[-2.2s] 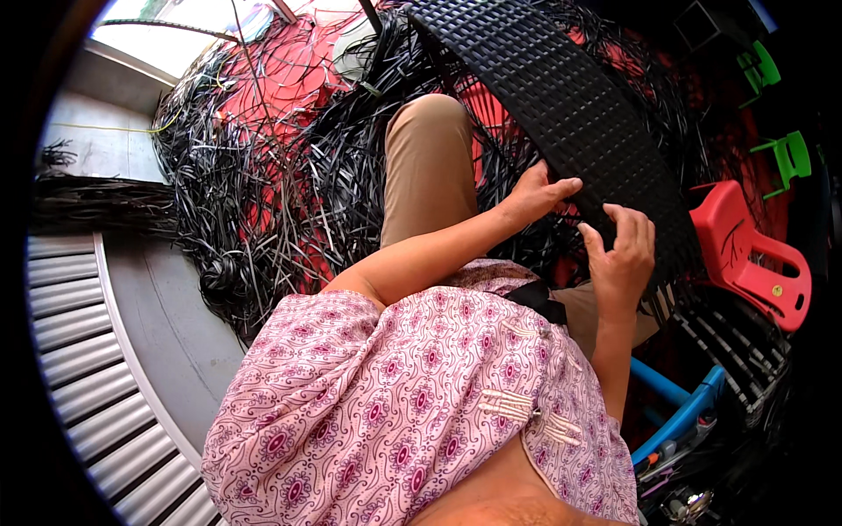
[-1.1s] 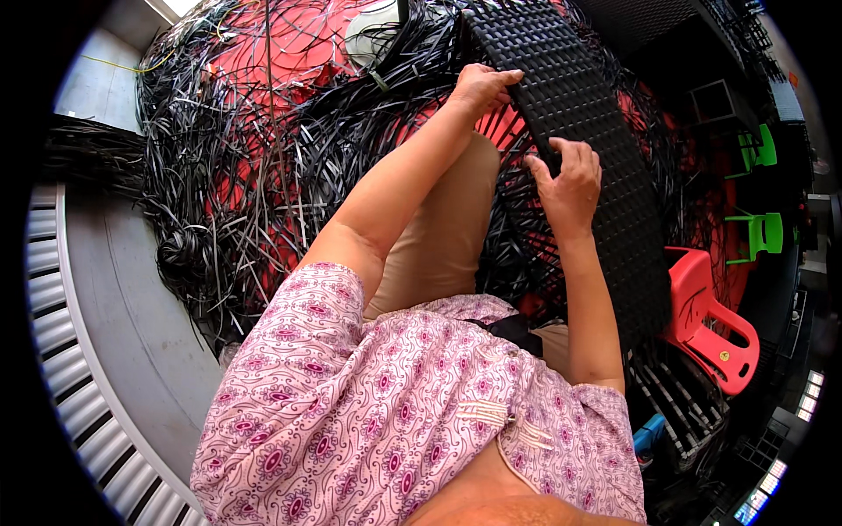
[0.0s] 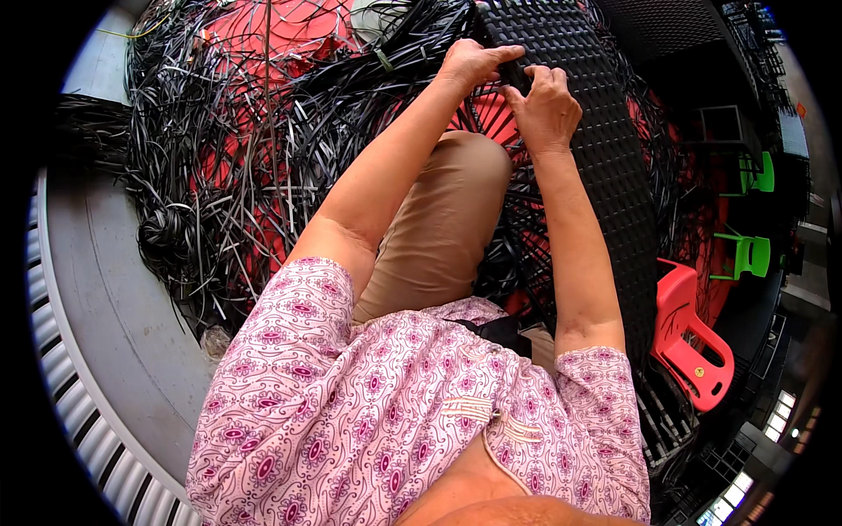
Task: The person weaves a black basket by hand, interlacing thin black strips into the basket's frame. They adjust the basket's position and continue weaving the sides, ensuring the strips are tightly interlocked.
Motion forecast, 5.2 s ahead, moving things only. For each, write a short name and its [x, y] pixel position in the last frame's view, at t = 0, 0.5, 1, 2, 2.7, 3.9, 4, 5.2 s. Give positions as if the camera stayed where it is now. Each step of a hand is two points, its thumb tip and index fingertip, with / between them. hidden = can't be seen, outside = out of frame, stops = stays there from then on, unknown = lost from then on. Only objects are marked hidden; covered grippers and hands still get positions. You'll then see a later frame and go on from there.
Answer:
black woven basket: [599, 142] [587, 137] [577, 136] [568, 124] [566, 122] [572, 132] stops
left hand: [520, 54]/[495, 67] [510, 53]/[497, 65] [496, 54]/[489, 65] [479, 9]/[470, 9] [466, 10]/[465, 10] [491, 25]/[447, 11] [491, 26]/[448, 12] [494, 15]/[431, 9]
right hand: [507, 89]/[530, 73] [499, 85]/[521, 70] [489, 86]/[508, 72] [467, 56]/[488, 43] [459, 59]/[486, 43] [463, 64]/[521, 39] [464, 63]/[523, 37] [529, 42]/[529, 41]

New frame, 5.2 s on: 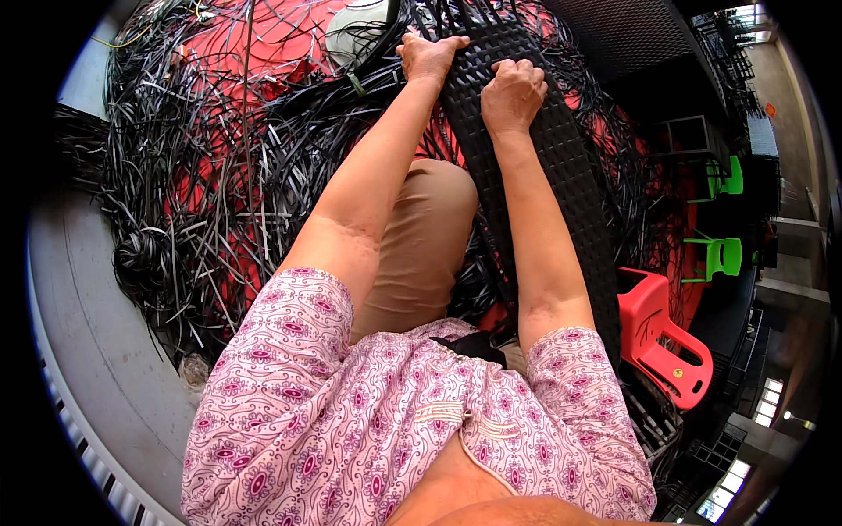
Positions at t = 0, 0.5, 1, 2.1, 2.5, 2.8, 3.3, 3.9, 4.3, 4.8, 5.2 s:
black woven basket: [542, 160] [531, 156] [528, 154] [519, 145] [512, 142] [511, 142] [516, 141] [527, 159] [531, 173] [536, 182] [532, 182]
left hand: [467, 44]/[406, 36] [464, 42]/[405, 35] [463, 41]/[407, 38] [525, 34]/[519, 25] [520, 25]/[508, 17] [513, 26]/[508, 18] [507, 18]/[504, 15] [505, 19]/[500, 16] [516, 7]/outside [515, 110]/[516, 103] [545, 104]/[556, 92]
right hand: [500, 71]/[500, 70] [515, 60]/[519, 59] [539, 61]/[546, 56] [521, 64]/[535, 54] [523, 65]/[535, 56] [523, 64]/[535, 56] [521, 66]/[534, 55] [534, 101]/[559, 93] [516, 125]/[529, 117] [543, 124]/[556, 122] [550, 123]/[567, 123]

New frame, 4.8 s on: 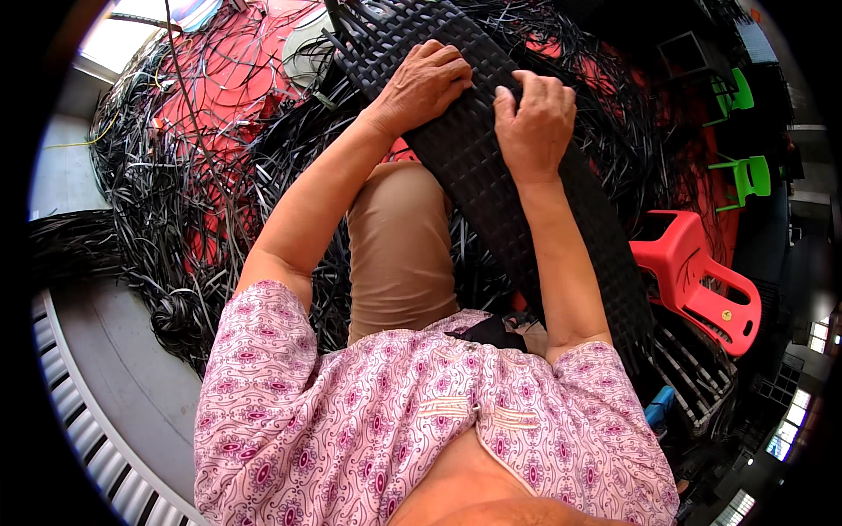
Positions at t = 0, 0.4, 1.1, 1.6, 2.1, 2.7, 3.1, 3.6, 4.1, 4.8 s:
black woven basket: [513, 151] [511, 152] [510, 151] [510, 159] [524, 171] [525, 184] [523, 193] [538, 206] [539, 204] [533, 201]
left hand: [468, 81]/[466, 72] [499, 64]/[507, 47] [511, 63]/[513, 53] [493, 69]/[504, 56] [522, 93]/[533, 82] [539, 120]/[545, 110] [521, 128]/[542, 107] [526, 168]/[528, 118] [522, 191]/[508, 138] [521, 172]/[480, 118]
right hand: [501, 87]/[516, 80] [512, 82]/[532, 77] [512, 83]/[530, 78] [507, 90]/[525, 80] [538, 130]/[558, 122] [533, 135]/[550, 127] [535, 136]/[551, 125] [546, 143]/[551, 122] stops

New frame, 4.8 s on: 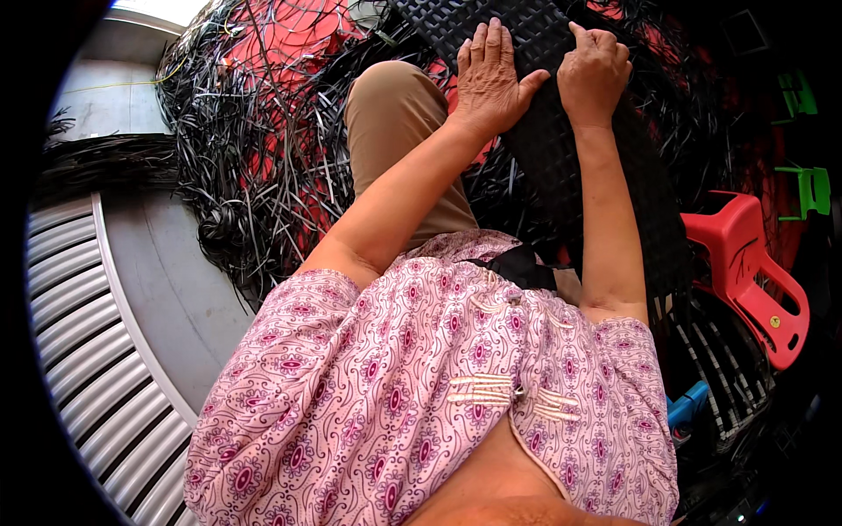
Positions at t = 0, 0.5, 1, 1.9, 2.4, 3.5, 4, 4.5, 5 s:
black woven basket: [563, 105] [552, 122] [563, 120] [576, 131] [567, 111] [551, 109] [547, 112] [538, 113] [551, 119]
left hand: [548, 74]/[505, 24] [519, 91]/[489, 49] [560, 163]/[554, 106] [516, 169]/[549, 155] [499, 125]/[524, 108] [493, 107]/[491, 111] [550, 45]/[557, 28] [551, 51]/[561, 33] [574, 74]/[584, 49]
right hand: [575, 45]/[572, 26] [568, 49]/[568, 29] [570, 49]/[564, 30] [578, 46]/[573, 26] [583, 49]/[577, 26] [571, 68]/[593, 53] [562, 69]/[582, 58] [561, 72]/[579, 62] [591, 109]/[612, 100]

